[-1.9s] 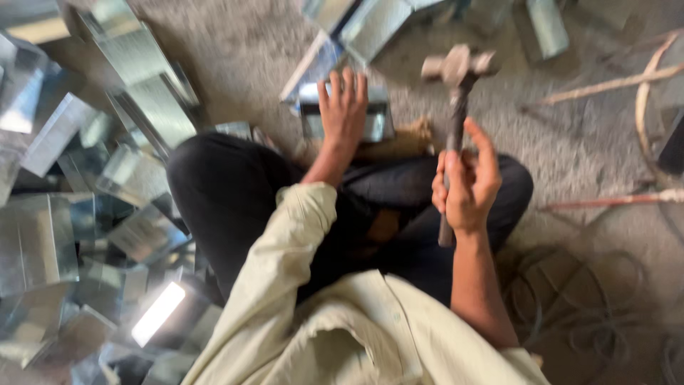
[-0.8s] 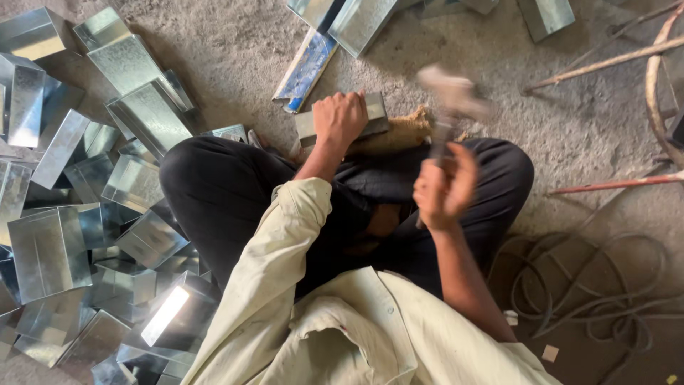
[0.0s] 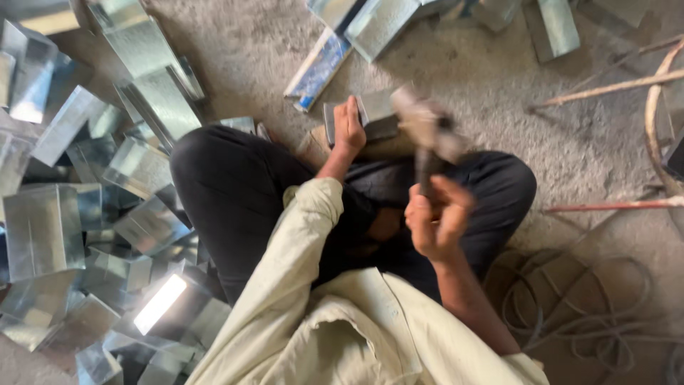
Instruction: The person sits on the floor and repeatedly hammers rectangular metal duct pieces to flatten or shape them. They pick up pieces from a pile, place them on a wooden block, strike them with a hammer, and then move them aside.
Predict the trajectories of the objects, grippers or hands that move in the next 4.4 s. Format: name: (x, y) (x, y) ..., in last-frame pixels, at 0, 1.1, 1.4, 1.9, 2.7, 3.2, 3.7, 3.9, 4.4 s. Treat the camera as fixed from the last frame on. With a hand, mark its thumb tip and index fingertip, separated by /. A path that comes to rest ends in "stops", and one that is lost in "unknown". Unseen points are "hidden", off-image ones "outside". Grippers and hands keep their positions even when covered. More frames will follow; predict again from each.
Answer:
ball-peen hammer: (426, 158) (401, 162) (403, 165) (404, 160) (392, 166) (407, 164) (402, 155) (411, 145) (444, 145)
rectangular sheet-metal box: (372, 111) (350, 131) (356, 97) hidden hidden hidden hidden hidden hidden
rectangular sheet-metal box: (151, 226) (151, 226) (151, 226) (151, 226) (126, 203) (347, 103) (351, 142) (356, 144) (360, 131)
left hand: (355, 113)/(357, 105) (331, 128)/(326, 117) (338, 107)/(323, 87) (205, 113)/(160, 92) (137, 206)/(117, 200) (353, 120)/(370, 105) (351, 124)/(350, 111) (353, 128)/(373, 110) (370, 128)/(378, 108)
right hand: (417, 197)/(434, 173) (392, 172)/(404, 158) (392, 172)/(407, 160) (390, 177)/(405, 159) (390, 172)/(389, 170) (395, 166)/(399, 173) (394, 164)/(398, 156) (405, 162)/(416, 147) (436, 167)/(457, 138)

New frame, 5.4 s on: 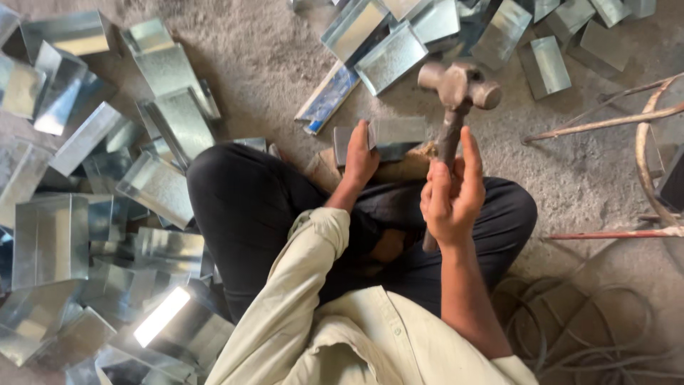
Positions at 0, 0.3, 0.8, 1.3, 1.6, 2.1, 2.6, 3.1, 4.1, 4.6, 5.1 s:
ball-peen hammer: (451, 130) (407, 133) (398, 138) (448, 149) (446, 167) (451, 164) (490, 174) (461, 182) (460, 199) (420, 197) (424, 191)
rectangular sheet-metal box: (393, 135) (392, 136) (399, 137) (372, 143) (368, 144) (365, 127) (367, 150) (366, 149) (383, 140) (382, 141) (358, 138)
left hand: (370, 147)/(365, 119) (372, 146)/(368, 120) (377, 147)/(373, 122) (378, 137)/(381, 131) (371, 128)/(374, 113) (380, 157)/(374, 148) (385, 134)/(372, 146) (385, 130)/(369, 146) (353, 136)/(359, 149) (355, 134)/(360, 143) (372, 157)/(376, 144)
right hand: (438, 170)/(459, 134) (411, 154)/(416, 117) (400, 159)/(403, 127) (440, 172)/(456, 143) (442, 184)/(453, 159) (440, 189)/(459, 167) (475, 207)/(501, 183) (457, 202)/(470, 177) (445, 234)/(472, 207) (416, 219)/(428, 191) (413, 203)/(428, 181)

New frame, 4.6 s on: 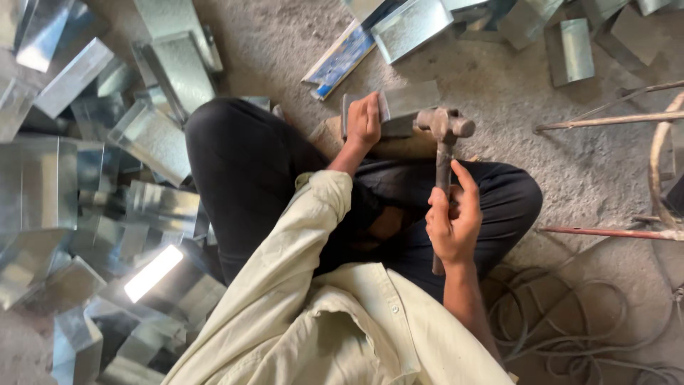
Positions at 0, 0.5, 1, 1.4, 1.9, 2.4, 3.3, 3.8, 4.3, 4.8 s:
ball-peen hammer: (444, 169) (444, 162) (435, 160) (440, 154) (439, 145) (451, 125) (443, 102) (477, 83) (458, 85) (495, 126)
rectangular sheet-metal box: (406, 105) (374, 100) (384, 103) (359, 123) (362, 125) (382, 107) (422, 98) (429, 101) (422, 96) (381, 109)
left hand: (375, 95)/(380, 106) (390, 122)/(396, 108) (396, 117)/(414, 96) (380, 118)/(391, 105) (382, 106)/(397, 97) (399, 104)/(406, 90) (397, 109)/(396, 83) (400, 111)/(400, 86) (400, 112)/(398, 82) (399, 100)/(402, 91)
right hand: (436, 193)/(452, 163) (431, 175)/(449, 152) (423, 168)/(442, 148) (429, 169)/(451, 148) (434, 156)/(454, 131) (451, 138)/(467, 108) (445, 129)/(455, 88) (461, 141)/(481, 104) (456, 129)/(470, 92) (484, 152)/(504, 124)

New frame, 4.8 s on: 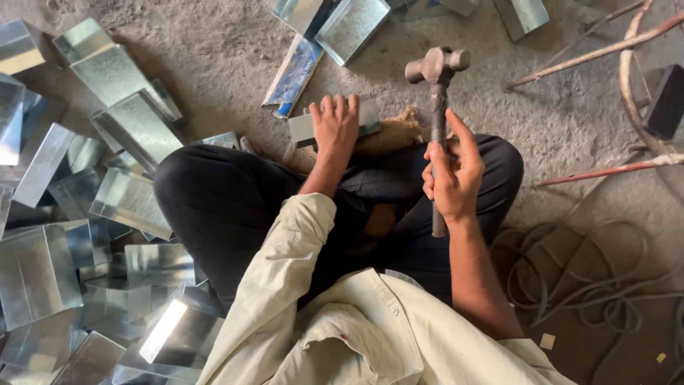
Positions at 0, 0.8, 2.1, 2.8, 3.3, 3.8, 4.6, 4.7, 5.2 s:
ball-peen hammer: (438, 118) (405, 135) (422, 145) (419, 149) (394, 163) (372, 160) (388, 151) (385, 151) (389, 163)
rectangular sheet-metal box: (333, 122) (332, 101) (337, 123) (337, 121) (346, 93) (345, 94) (327, 119) (323, 118) hidden
left hand: (349, 109)/(349, 99) (357, 127)/(347, 119) (357, 99)/(344, 119) (358, 98)/(346, 119) (312, 93)/(324, 115) (313, 99)/(325, 112) (310, 119)/(288, 113) (302, 121)/(298, 124) (340, 119)/(266, 50)
right hand: (434, 146)/(447, 113) (399, 158)/(415, 131) (418, 165)/(433, 136) (413, 173)/(423, 149) (394, 197)/(416, 154) (373, 183)/(381, 149) (377, 159)/(391, 137) (376, 161)/(390, 139) (379, 177)/(392, 152)

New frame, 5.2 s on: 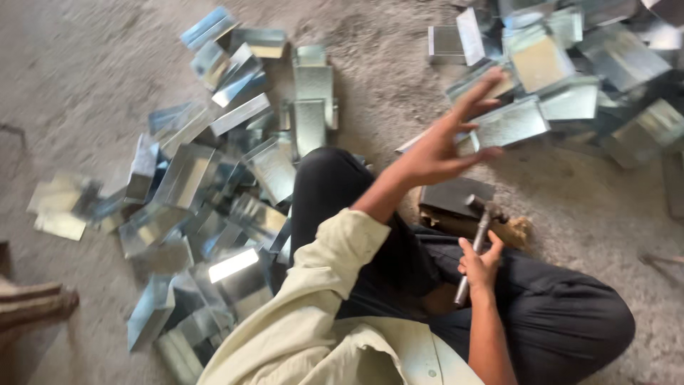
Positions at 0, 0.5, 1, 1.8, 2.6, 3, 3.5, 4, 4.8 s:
ball-peen hammer: (479, 237) (481, 213) (479, 223) (486, 212) (533, 211) (519, 197) (537, 200) (505, 155) (537, 181)
rectangular sheet-metal box: (273, 169) (273, 169) (284, 121) (459, 171) (468, 151) (470, 146) (472, 139) (497, 154) (463, 148)
left hand: (499, 158)/(496, 75) (265, 124)/(239, 117) (249, 135)/(243, 124) (455, 161)/(474, 154) (473, 156)/(492, 149) (478, 152)/(483, 147) (474, 150)/(485, 140) (470, 159)/(479, 138) (476, 151)/(480, 146)
right hand: (462, 241)/(487, 231) (460, 218)/(487, 208) (471, 230)/(471, 224) (475, 218)/(495, 213) (517, 219)/(555, 205) (520, 192)/(546, 175) (528, 206)/(558, 185) (500, 168)/(519, 139) (528, 193)/(557, 166)

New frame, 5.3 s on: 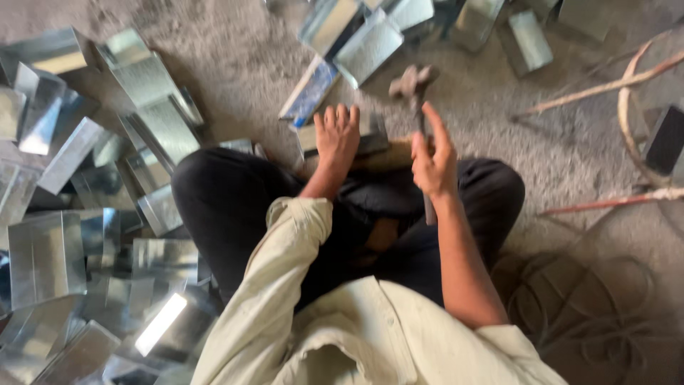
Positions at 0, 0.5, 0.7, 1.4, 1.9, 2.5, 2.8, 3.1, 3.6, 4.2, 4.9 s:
ball-peen hammer: (419, 126) (417, 133) (410, 146) (399, 154) (452, 155) (425, 169) (408, 176) (393, 173) (421, 187) (442, 175) (423, 156)
rectangular sheet-metal box: (340, 135) (342, 138) (341, 147) (336, 120) (340, 138) (343, 135) (363, 120) (367, 120) (330, 119) (356, 136) (359, 136)
left hand: (348, 123)/(350, 117) (349, 124)/(350, 117) (350, 121)/(348, 111) (350, 148)/(350, 141) (359, 123)/(352, 130) (364, 115)/(355, 126) (336, 119)/(340, 110) (339, 125)/(345, 115) (366, 125)/(354, 121) (366, 114)/(348, 120) (368, 122)/(348, 141)
right hand: (417, 141)/(424, 112) (415, 144)/(426, 116) (406, 149)/(413, 123) (397, 167)/(406, 143) (439, 188)/(465, 163) (417, 188)/(429, 161) (407, 209)/(423, 176) (384, 194)/(398, 163) (417, 206)/(426, 177) (439, 203)/(459, 174) (418, 172)/(429, 146)

